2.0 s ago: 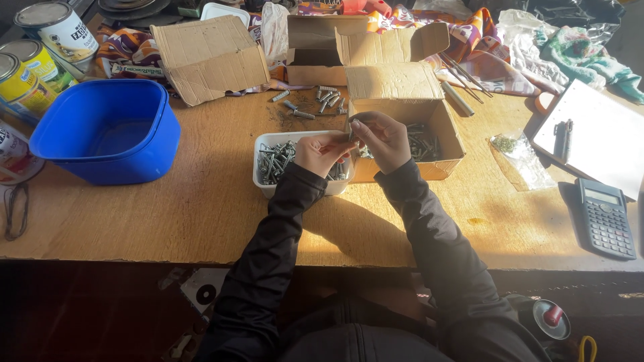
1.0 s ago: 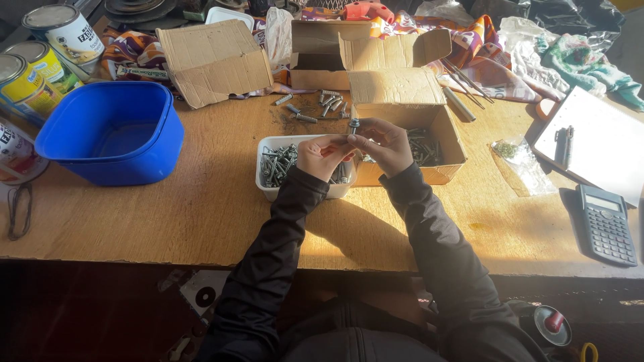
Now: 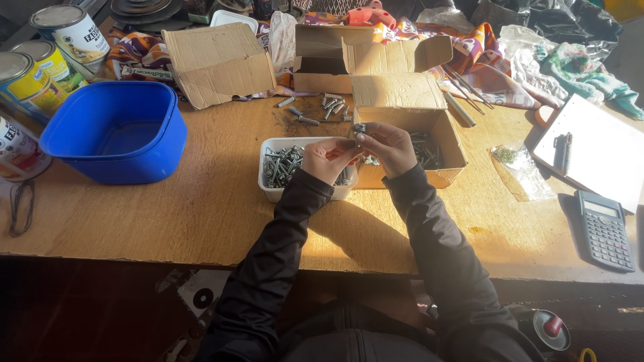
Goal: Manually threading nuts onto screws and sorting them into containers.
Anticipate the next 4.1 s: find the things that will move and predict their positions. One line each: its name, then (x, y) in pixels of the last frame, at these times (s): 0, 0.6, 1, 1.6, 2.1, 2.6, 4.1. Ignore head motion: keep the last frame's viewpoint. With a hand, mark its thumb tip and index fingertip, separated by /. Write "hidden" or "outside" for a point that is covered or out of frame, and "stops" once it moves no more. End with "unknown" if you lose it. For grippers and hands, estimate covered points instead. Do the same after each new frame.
left hand: (366, 151)/(361, 144) (365, 150)/(359, 142) (363, 151)/(358, 143) (364, 148)/(358, 142) (363, 149)/(358, 142) (362, 147)/(362, 142) (347, 144)/(353, 141)
right hand: (356, 136)/(357, 131) (357, 136)/(356, 130) (359, 134)/(356, 132) (357, 133)/(355, 129) (358, 133)/(357, 129) (366, 126)/(364, 122) (361, 142)/(364, 128)

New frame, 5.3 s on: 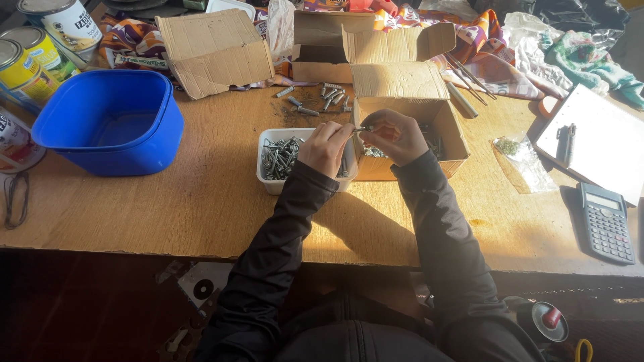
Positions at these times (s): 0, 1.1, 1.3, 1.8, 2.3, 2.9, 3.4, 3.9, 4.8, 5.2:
silver screw with nut: (362, 129) (362, 132) (361, 130) (361, 129) (362, 126) (379, 119) hidden hidden hidden hidden
silver screw with nut: hidden hidden hidden hidden hidden hidden hidden (326, 124) (364, 117) (365, 119)
left hand: (347, 135)/(352, 133) (347, 136)/(352, 136) (346, 135)/(351, 134) (345, 135)/(350, 133) (344, 133)/(347, 131) (332, 134)/(332, 129) (305, 152)/(304, 149) (334, 125)/(324, 124) (359, 123)/(362, 125) (364, 132)/(366, 131)
right hand: (359, 135)/(361, 126) (364, 140)/(364, 129) (358, 139)/(363, 117) (362, 138)/(365, 123) (372, 117)/(378, 94) (385, 123)/(384, 112) (403, 126)/(405, 117) (359, 128)/(358, 120) (363, 124)/(361, 121) (365, 124)/(361, 120)

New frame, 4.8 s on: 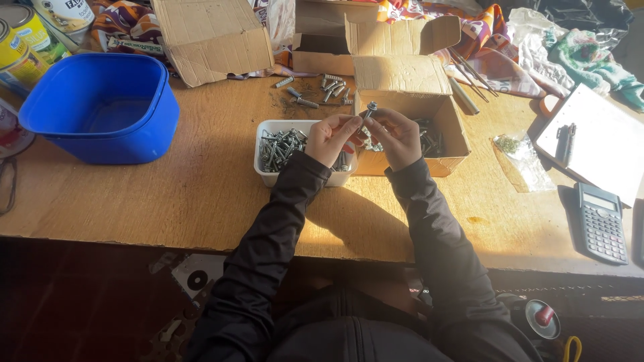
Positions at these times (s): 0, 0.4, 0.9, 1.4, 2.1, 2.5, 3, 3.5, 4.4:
left hand: (362, 119)/(365, 121) (367, 129)/(368, 128) (374, 135)/(372, 132) (369, 126)/(369, 127) (368, 131)/(370, 132) (369, 132)/(370, 132) (370, 132)/(370, 132) (370, 132)/(371, 133) (360, 130)/(364, 129)
right hand: (365, 120)/(364, 117) (367, 120)/(363, 116) (371, 114)/(366, 118) (414, 112)/(441, 88) (452, 165)/(470, 149) (475, 199)/(491, 185) (512, 228)/(526, 213) (521, 239)/(527, 223) (469, 93)/(468, 81)

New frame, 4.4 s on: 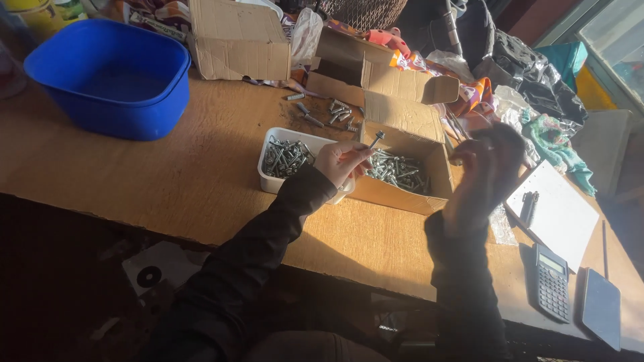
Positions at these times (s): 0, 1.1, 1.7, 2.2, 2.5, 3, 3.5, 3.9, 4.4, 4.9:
silver screw with nut: hidden hidden (369, 142) (379, 141) (382, 144) stops
left hand: (371, 153)/(373, 153) (299, 144)/(293, 140) (370, 140)/(366, 132) (379, 143)/(380, 140) (381, 150)/(381, 146) (390, 163)/(387, 154) (386, 166)/(385, 157) (386, 165)/(387, 157) (388, 163)/(389, 156) (387, 157)/(387, 150)
right hand: (485, 139)/(484, 130) (401, 157)/(404, 154) (366, 158)/(370, 149) (370, 151)/(368, 146) (387, 147)/(390, 137) (391, 146)/(386, 138) (387, 148)/(386, 144) (379, 151)/(384, 145) (387, 145)/(382, 141) (381, 150)/(382, 144)

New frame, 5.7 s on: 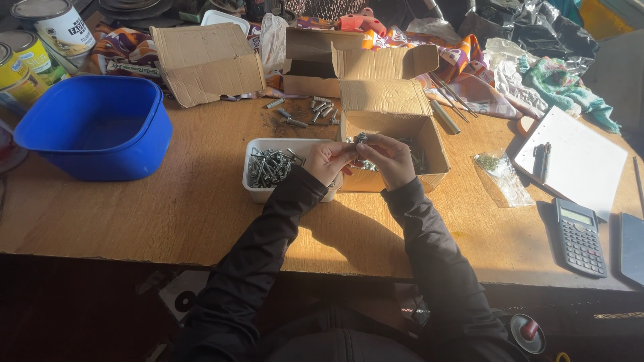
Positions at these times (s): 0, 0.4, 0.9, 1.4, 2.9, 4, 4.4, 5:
silver screw with nut: (360, 141) (371, 134) hidden hidden hidden hidden hidden hidden
left hand: (359, 154)/(363, 147) (355, 157)/(359, 150) (284, 153)/(284, 160) (300, 143)/(303, 140) (355, 135)/(349, 131) (365, 150)/(365, 143) (310, 156)/(310, 155) (319, 165)/(313, 169)
right hand: (355, 145)/(356, 139) (364, 139)/(370, 133) (370, 143)/(368, 136) (318, 174)/(321, 172) (364, 120)/(360, 114) (363, 129)/(357, 125) (377, 133)/(380, 124) (372, 132)/(374, 125)

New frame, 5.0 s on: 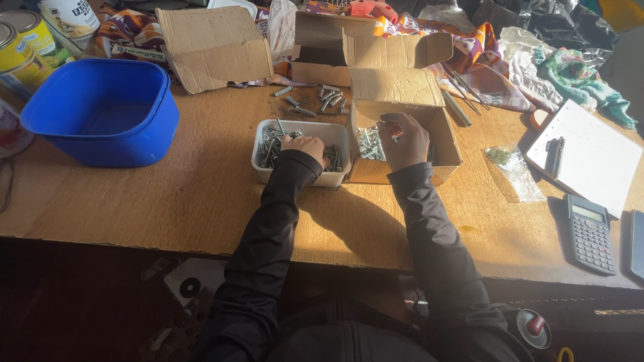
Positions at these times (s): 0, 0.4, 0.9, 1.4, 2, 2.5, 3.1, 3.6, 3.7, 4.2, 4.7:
silver screw with nut: hidden hidden hidden hidden (326, 129) (356, 126) (365, 126) stops
left hand: (325, 156)/(318, 160) (315, 154)/(320, 157) (314, 156)/(316, 159) (326, 158)/(325, 152) (328, 132)/(327, 126) (347, 118)/(337, 112) (369, 143)/(364, 130) (369, 144)/(366, 133) (368, 141)/(366, 130) (364, 142)/(364, 133) (342, 153)/(337, 144)
right hand: (380, 124)/(383, 117) (379, 123)/(380, 118) (377, 123)/(377, 119) (378, 123)/(376, 121) (377, 123)/(375, 120) (356, 132)/(355, 128) (370, 122)/(365, 121) (369, 123)/(364, 121) (361, 127)/(358, 123) (358, 130)/(360, 125) (358, 130)/(363, 127)

